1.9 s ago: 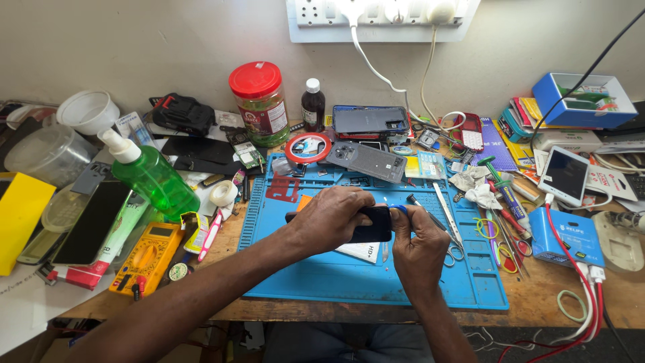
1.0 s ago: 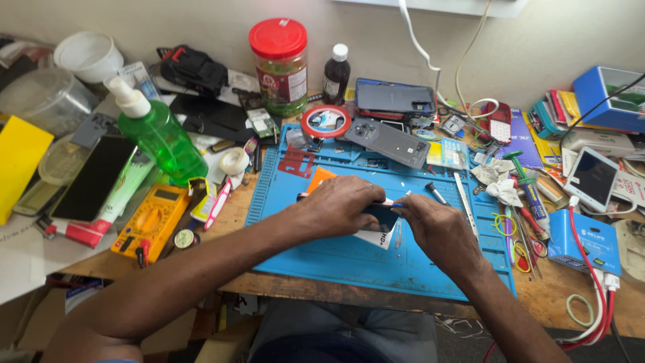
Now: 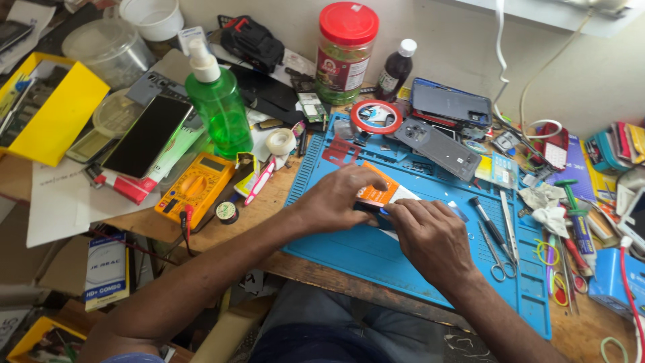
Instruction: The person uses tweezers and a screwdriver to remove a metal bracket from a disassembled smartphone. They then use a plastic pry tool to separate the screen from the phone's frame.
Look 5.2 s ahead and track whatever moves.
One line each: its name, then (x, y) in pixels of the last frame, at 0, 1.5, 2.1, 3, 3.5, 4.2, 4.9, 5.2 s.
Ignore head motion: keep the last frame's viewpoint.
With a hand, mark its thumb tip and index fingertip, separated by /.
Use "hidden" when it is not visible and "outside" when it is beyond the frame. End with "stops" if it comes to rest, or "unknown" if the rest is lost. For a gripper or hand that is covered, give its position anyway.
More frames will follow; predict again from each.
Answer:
smartphone body with battery: (369, 213) (402, 217) (409, 223) (421, 222) (427, 211) (428, 193) (408, 227) (412, 209)
phone rear housing frame: (370, 207) (411, 214) (417, 214) (436, 205) (452, 204) (445, 190) (427, 224) (424, 207)
blue plastic pry pick: (384, 212) hidden hidden (477, 229) stops
left hand: (377, 221)/(379, 192) (397, 223)/(397, 210) (403, 225)/(404, 209) (427, 202)/(424, 180) (440, 209)/(440, 180) (436, 219)/(444, 143) (420, 266)/(435, 219) (380, 239)/(405, 173)
right hand: (392, 218)/(391, 207) (453, 249)/(448, 232) (434, 241)/(422, 207) (441, 205)/(439, 166) (456, 205)/(459, 176) (452, 211)/(462, 182) (450, 233)/(426, 208) (434, 201)/(430, 179)

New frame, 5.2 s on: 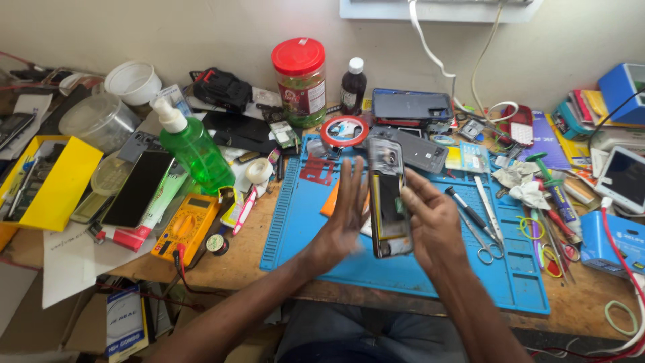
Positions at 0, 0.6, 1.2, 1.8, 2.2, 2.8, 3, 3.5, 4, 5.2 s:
smartphone body with battery: (385, 202) (353, 184) (364, 183) (364, 186) (360, 190) (355, 195) (357, 199) (357, 190) (367, 202) (371, 229)
phone rear housing frame: (391, 198) (357, 182) (368, 174) (392, 169) (402, 171) (421, 134) (404, 138) (399, 142) stops
flat orange and white box: (363, 211) (363, 211) (363, 211) (363, 211) (363, 211) (363, 211) (363, 211) (363, 211) (359, 212) (371, 231)
left hand: (341, 235)/(357, 169) (339, 177)/(353, 160) (382, 206)/(343, 148) (353, 187)/(375, 171) (341, 182)/(374, 173) (317, 180)/(356, 167) (319, 183)/(357, 171) (319, 185)/(355, 169) (328, 173)/(324, 154) (358, 249)/(369, 198)
right hand: (402, 191)/(398, 170) (375, 241)/(372, 214) (394, 231)/(397, 214) (407, 211)/(416, 186) (429, 203)/(439, 183) (467, 145)/(460, 136) (444, 132)/(442, 127) (365, 246)/(399, 185) (391, 237)/(411, 177) (417, 246)/(415, 228)

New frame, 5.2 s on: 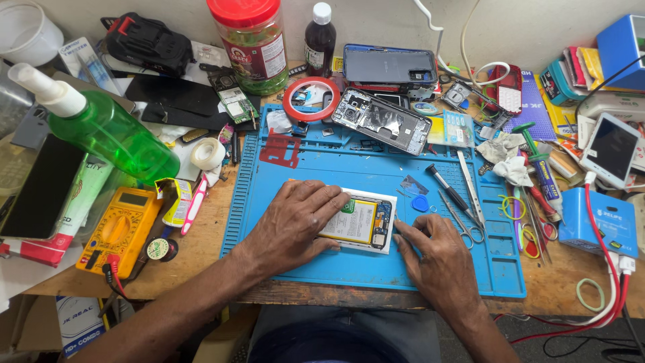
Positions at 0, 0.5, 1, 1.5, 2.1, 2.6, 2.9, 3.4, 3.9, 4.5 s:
left hand: (334, 252)/(346, 194) (337, 252)/(342, 197) (340, 248)/(352, 204) (322, 193)/(332, 175) (290, 243)/(290, 178) (290, 233)/(285, 168) (290, 233)/(287, 170) (289, 232)/(289, 173) (289, 232)/(289, 172) (290, 229)/(284, 165)
right hand: (398, 243)/(396, 224) (415, 222)/(413, 210) (433, 232)/(428, 215) (429, 237)/(429, 215) (394, 249)/(389, 216) (331, 201)/(290, 179) (330, 201)/(291, 185) (329, 201)/(295, 190) (327, 205)/(296, 193) (319, 197)/(279, 181)

